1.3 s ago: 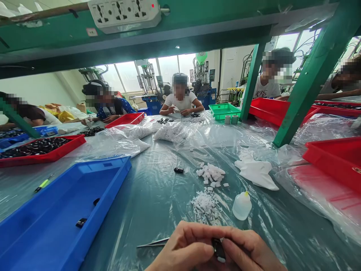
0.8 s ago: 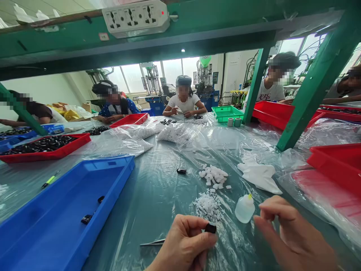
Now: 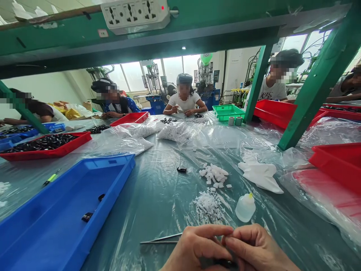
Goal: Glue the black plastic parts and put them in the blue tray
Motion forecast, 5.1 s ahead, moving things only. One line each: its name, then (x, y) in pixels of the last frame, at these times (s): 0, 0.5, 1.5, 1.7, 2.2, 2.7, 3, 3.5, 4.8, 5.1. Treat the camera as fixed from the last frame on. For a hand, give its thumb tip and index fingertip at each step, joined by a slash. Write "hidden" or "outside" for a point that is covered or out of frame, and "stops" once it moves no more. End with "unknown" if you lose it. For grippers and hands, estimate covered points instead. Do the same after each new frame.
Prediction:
black plastic part: (226, 263) (209, 230) (219, 240) (220, 242) (221, 245) (222, 249) (217, 251) (214, 249) (214, 258) (216, 263)
glue bottle with yellow nozzle: (245, 208) (245, 208) (245, 210) (245, 211) (247, 215) (247, 211) (237, 213) (227, 212) (231, 215) (233, 215)
left hand: (235, 270)/(243, 262) (221, 237)/(221, 239) (229, 256)/(232, 259) (232, 260)/(235, 269) (234, 263)/outside outside outside/(229, 261) (218, 270)/(226, 255) outside outside
right hand: (224, 238)/(231, 261) (228, 250)/(227, 264) (257, 205)/(233, 194) (261, 205)/(234, 195) (257, 205)/(235, 199) (250, 212)/(229, 199) (244, 216)/(219, 201) (229, 208)/(210, 202) (237, 212)/(215, 206) (232, 211)/(215, 209)

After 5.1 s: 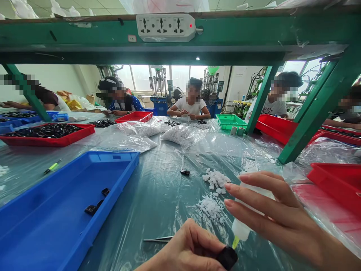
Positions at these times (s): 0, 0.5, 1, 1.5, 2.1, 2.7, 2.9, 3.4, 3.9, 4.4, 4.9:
black plastic part: (227, 258) (229, 261) (229, 261) (228, 259) (218, 237) (217, 234) (219, 238) (223, 246) (221, 242) (215, 229) (212, 222)
glue bottle with yellow nozzle: (246, 213) (246, 213) (245, 212) (243, 209) (238, 198) (237, 197) (238, 199) (237, 204) (236, 201) (243, 206) (242, 210)
left hand: outside outside outside outside (225, 256)/(230, 250) (224, 251)/(228, 256) (228, 256)/(228, 265) (231, 265)/(217, 270) (232, 262)/outside (225, 245)/(226, 234) (224, 233)/(223, 226)
right hand: (246, 210)/(229, 207) (244, 215)/(228, 211) (242, 213)/(227, 210) (239, 209)/(225, 206) (242, 193)/(225, 189) (243, 194)/(225, 189) (241, 197)/(224, 193) (236, 201)/(222, 198) (237, 196)/(221, 193) (234, 210)/(232, 198) (245, 217)/(242, 185)

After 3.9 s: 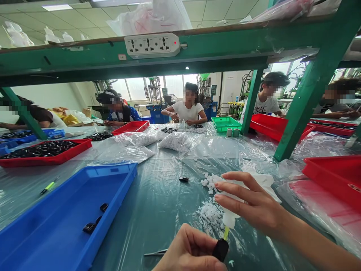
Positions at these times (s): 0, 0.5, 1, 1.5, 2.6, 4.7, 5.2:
black plastic part: (221, 250) (214, 237) (211, 230) (212, 236) (219, 250) outside hidden
glue bottle with yellow nozzle: (232, 206) (243, 210) (242, 213) stops
left hand: (231, 270)/outside (224, 253)/(225, 241) (223, 240)/(222, 233) (222, 241)/(225, 233) (213, 246)/(230, 238) outside (166, 202)/(165, 192)
right hand: (232, 201)/(217, 199) (234, 214)/(232, 202) (246, 221)/(241, 188) (247, 252)/(243, 254) (235, 255)/outside unknown

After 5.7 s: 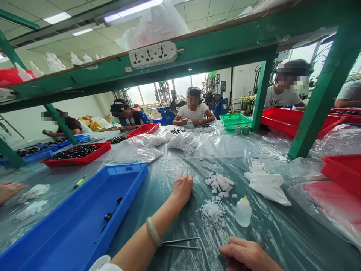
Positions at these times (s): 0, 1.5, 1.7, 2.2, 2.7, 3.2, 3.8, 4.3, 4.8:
black plastic part: hidden (215, 230) (215, 229) (223, 242) (226, 245) (226, 245) (227, 246) (227, 247) (228, 249)
glue bottle with yellow nozzle: (243, 212) (243, 212) (243, 212) (249, 215) (252, 215) (252, 218) (252, 219) (253, 222) (254, 222)
left hand: (196, 184)/(193, 178) (225, 241)/(220, 236) (224, 241)/(219, 234) (232, 258)/(228, 249) (235, 263)/(231, 253) (236, 265)/(235, 257) (235, 264)/(236, 261) (234, 267)/(236, 267) (235, 267)/(235, 268)
right hand: (231, 264)/(220, 263) (250, 217)/(255, 215) (241, 217)/(246, 189) (266, 214)/(239, 199) (268, 210)/(241, 202) (272, 215)/(242, 206) (260, 218)/(240, 209) (268, 229)/(243, 210) (262, 220)/(243, 211)

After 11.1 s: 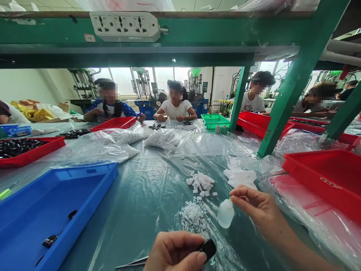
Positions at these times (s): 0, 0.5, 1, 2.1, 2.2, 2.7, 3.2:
black plastic part: hidden hidden (198, 234) (193, 227) (194, 228) (212, 261) (212, 268)
right hand: (231, 196)/(229, 198) (229, 199)/(228, 202) (228, 200)/(227, 204) (221, 261)/outside (220, 258)/outside (223, 252)/(225, 260) (222, 259)/(225, 264)

